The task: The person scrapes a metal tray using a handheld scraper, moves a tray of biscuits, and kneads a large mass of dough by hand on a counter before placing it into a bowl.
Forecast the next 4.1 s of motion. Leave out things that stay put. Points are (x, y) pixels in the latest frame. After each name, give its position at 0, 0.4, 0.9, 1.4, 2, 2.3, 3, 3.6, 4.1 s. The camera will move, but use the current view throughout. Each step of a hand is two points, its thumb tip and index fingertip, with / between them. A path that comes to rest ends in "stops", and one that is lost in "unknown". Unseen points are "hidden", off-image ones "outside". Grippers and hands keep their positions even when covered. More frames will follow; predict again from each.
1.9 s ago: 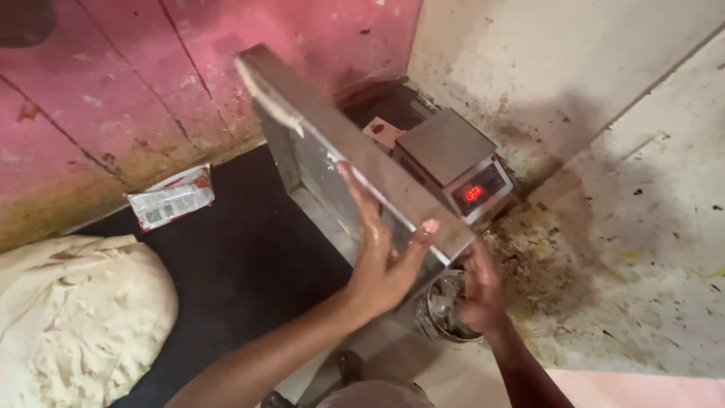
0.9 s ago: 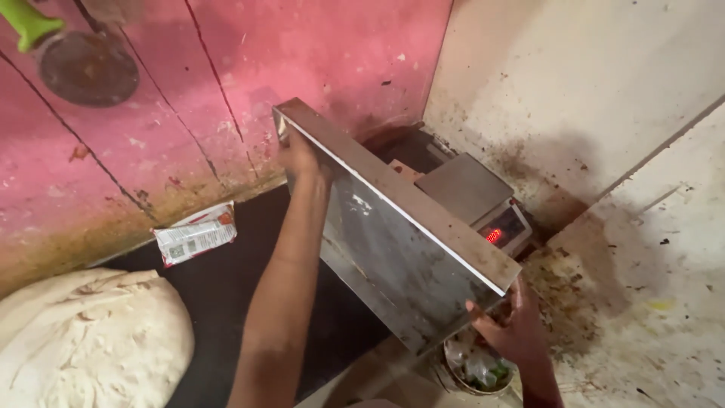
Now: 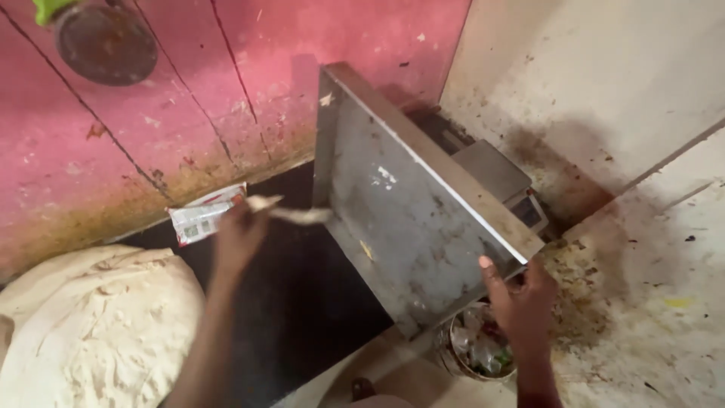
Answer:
rectangular metal tray: (408, 210) (404, 206) (409, 212) (381, 207) (400, 229) (388, 234) (384, 232) (387, 227) (389, 228)
left hand: (262, 210)/(257, 215) (112, 360)/(69, 360) outside (207, 375)/(203, 357) (266, 167)/(275, 143) (254, 181)/(258, 158) (352, 232)/(333, 212) (366, 223)/(362, 211) (365, 224)/(359, 221)
right hand: (485, 258)/(506, 243) (480, 258)/(501, 243) (486, 257)/(502, 253) (486, 265)/(505, 252) (514, 272)/(527, 269) (516, 267)/(523, 267) (516, 270)/(535, 262) (510, 262)/(514, 259) (505, 261)/(509, 255)

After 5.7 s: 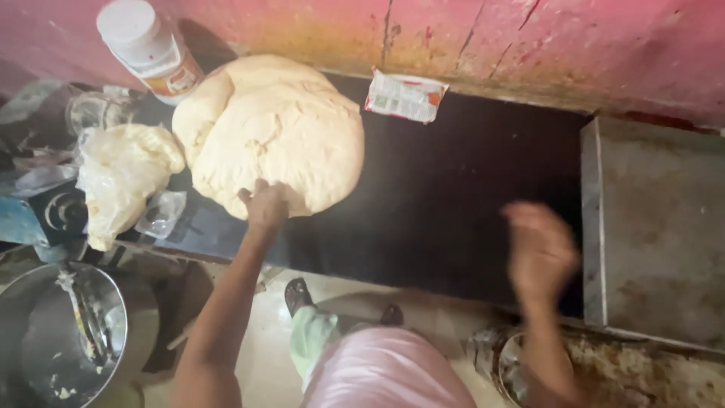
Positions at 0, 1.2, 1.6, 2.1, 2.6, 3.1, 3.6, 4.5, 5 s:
large mass of dough: (272, 136) (273, 135) (264, 126) (276, 135) (275, 143) (280, 145) (280, 154) stops
left hand: (283, 207)/(282, 195) (191, 238)/(195, 226) (193, 209)/(199, 194) (258, 208)/(243, 169) (261, 243)/(254, 195) (272, 234)/(263, 200) (267, 221)/(258, 201) (264, 225)/(264, 176) (240, 202)/(246, 180)
right hand: (547, 207)/(539, 204) (214, 128)/(201, 117) (305, 205)/(303, 176) (262, 190)/(269, 169) (266, 189)/(282, 184) (251, 109)/(227, 61) (269, 127)/(257, 112) (276, 213)/(281, 190) (270, 214)/(277, 202)

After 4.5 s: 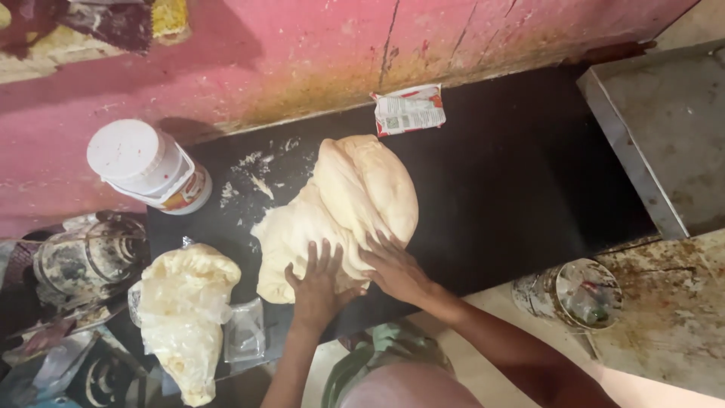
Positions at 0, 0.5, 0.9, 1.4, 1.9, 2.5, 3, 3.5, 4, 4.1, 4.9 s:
large mass of dough: (340, 218) (338, 210) (336, 207) (358, 186) (356, 192) (349, 204) (348, 208) (366, 240) (368, 218) (364, 217) (364, 251)
left hand: (362, 290)/(337, 242) (333, 279)/(320, 254) (248, 308)/(248, 300) (267, 314)/(259, 298) (336, 277)/(327, 249) (344, 302)/(330, 270) (328, 308)/(320, 285) (343, 261)/(312, 208) (347, 206)/(345, 174) (345, 199)/(344, 176) (376, 315)/(345, 306)
right hand: (367, 272)/(360, 248) (357, 275)/(356, 260) (296, 289)/(270, 280) (391, 198)/(385, 180) (380, 227)/(380, 198) (349, 184)/(318, 125) (363, 188)/(346, 172) (393, 298)/(399, 258) (398, 219)/(380, 207) (399, 219)/(382, 207) (414, 244)/(413, 193)

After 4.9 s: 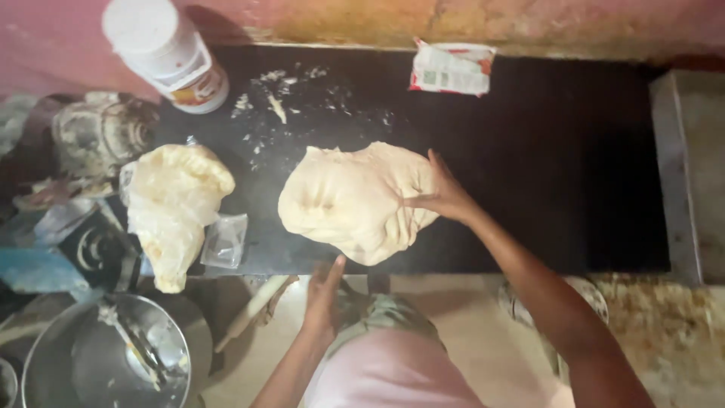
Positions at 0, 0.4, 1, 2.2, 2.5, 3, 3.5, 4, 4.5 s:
large mass of dough: (360, 202) (355, 199) (374, 130) (128, 357) stops
left hand: (345, 259)/(320, 243) (337, 228)/(336, 225) outside (175, 330)/(177, 321) (354, 257)/(356, 252) (447, 225)/(454, 199) (308, 219)/(304, 200) (158, 183)/(157, 166) (151, 196)/(153, 190)
right hand: (406, 204)/(421, 152) (388, 225)/(376, 216) (264, 300)/(251, 282) (331, 293)/(331, 282) (417, 262)/(420, 248) (445, 216)/(446, 204) (397, 200)/(402, 180) (368, 187)/(369, 171) (398, 165)/(399, 158)

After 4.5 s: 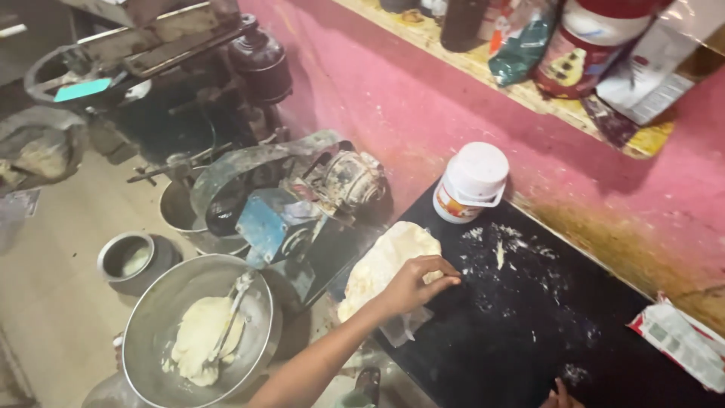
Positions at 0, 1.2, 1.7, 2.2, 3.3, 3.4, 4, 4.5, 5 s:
green plastic scraper: (83, 90) (83, 90) (83, 90) (95, 83) (414, 277) (420, 287) (320, 252) (266, 184) (291, 190)
left hand: (452, 279)/(454, 275) (177, 159)/(182, 163) (107, 90)/(115, 102) (97, 92)/(103, 97) (390, 264)/(387, 265) (403, 269)/(395, 271) (330, 235)/(330, 239) (273, 181)/(271, 176) (274, 182)/(278, 179)
right hand: (563, 384)/(568, 379) (511, 351)/(516, 355) unknown

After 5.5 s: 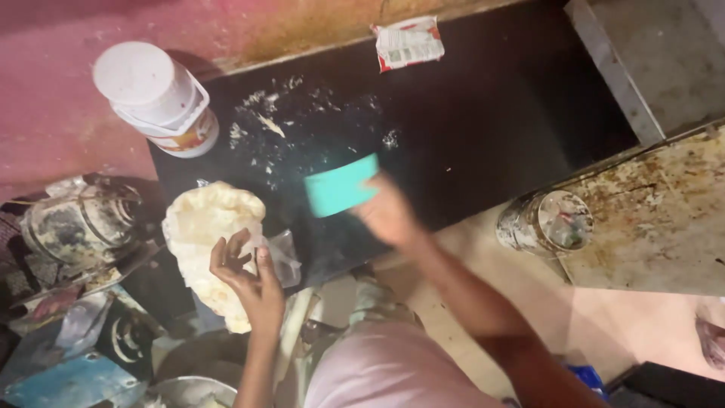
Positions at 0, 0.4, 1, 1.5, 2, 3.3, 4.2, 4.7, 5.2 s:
green plastic scraper: (342, 186) (426, 139) (321, 153) (354, 114) (298, 154) (326, 87) (254, 160) (390, 116) (277, 98)
left hand: (249, 253)/(221, 247) (313, 252)/(300, 233) (322, 199)/(302, 188) (341, 196)/(323, 183) (341, 201)/(330, 187) (338, 199)/(325, 186) (339, 199)/(326, 186) (343, 204)/(331, 190) (341, 197)/(324, 187)
right hand: (361, 186)/(350, 176) (409, 134)/(415, 131) (308, 149)/(321, 139) (340, 113)/(353, 100) (286, 150)/(295, 132) (305, 87)/(312, 84) (239, 170)/(238, 153) (370, 103)/(372, 106) (262, 93)/(273, 79)

